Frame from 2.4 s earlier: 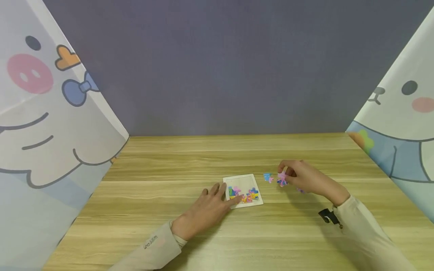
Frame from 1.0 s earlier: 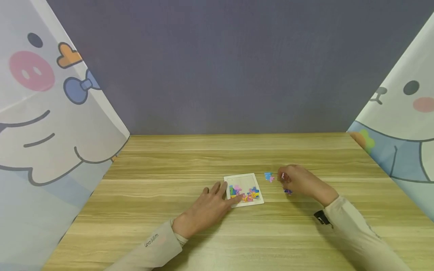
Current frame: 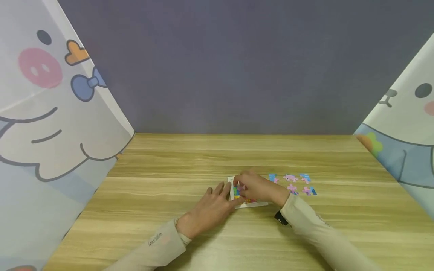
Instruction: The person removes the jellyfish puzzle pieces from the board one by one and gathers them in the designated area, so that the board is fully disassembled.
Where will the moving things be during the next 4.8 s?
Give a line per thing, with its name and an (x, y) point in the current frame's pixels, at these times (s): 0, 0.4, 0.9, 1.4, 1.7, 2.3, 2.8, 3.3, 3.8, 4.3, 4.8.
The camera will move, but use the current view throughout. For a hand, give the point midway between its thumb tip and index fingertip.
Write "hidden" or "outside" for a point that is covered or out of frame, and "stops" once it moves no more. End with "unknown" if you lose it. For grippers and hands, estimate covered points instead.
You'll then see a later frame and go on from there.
green and pink puzzle piece: (238, 190) (238, 190) (238, 190) (238, 187) (239, 182) (253, 177) (275, 178) (276, 184) (277, 187) stops
right hand: (236, 193) (239, 195) (239, 193) (236, 189) (238, 186) (253, 179) (275, 181) (280, 187) (280, 189) (280, 189) (281, 182)

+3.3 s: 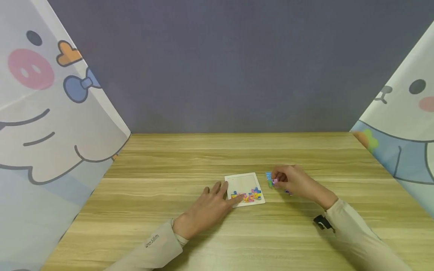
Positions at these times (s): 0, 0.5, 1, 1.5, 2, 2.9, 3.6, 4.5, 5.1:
blue and yellow corner puzzle piece: (256, 194) (256, 194) (256, 194) (256, 194) (256, 194) (257, 193) (258, 193) (286, 192) (313, 191)
right hand: (276, 185) (276, 188) (276, 188) (277, 181) (276, 173) (254, 200) (258, 200) (285, 195) (313, 191)

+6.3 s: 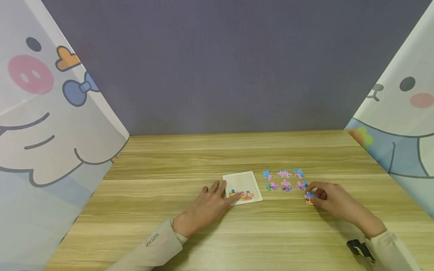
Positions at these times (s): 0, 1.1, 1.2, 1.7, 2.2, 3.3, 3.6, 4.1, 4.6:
orange and pink puzzle piece: (246, 196) (246, 196) (246, 196) (246, 196) (244, 196) (244, 196) (244, 196) (246, 197) (267, 192)
right hand: (312, 201) (305, 190) (298, 188) (262, 184) (246, 197) (248, 200) (248, 200) (250, 198) (271, 194)

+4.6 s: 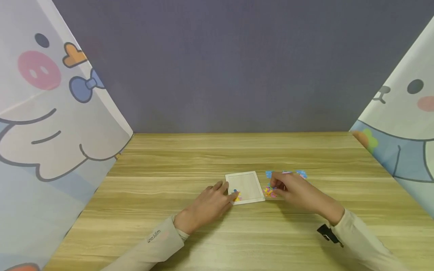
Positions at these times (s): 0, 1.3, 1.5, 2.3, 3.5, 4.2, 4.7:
orange and pink puzzle piece: (271, 192) (290, 198) (292, 198) (293, 201) hidden hidden hidden
right hand: (275, 194) (296, 201) (297, 202) (299, 203) (237, 199) stops

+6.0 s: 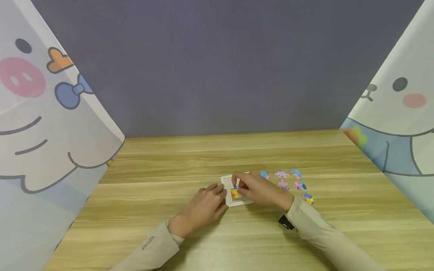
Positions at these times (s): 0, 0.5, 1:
yellow corner puzzle piece with blue tab: (235, 193) (255, 195) (268, 196)
right hand: (235, 192) (257, 193) (272, 194)

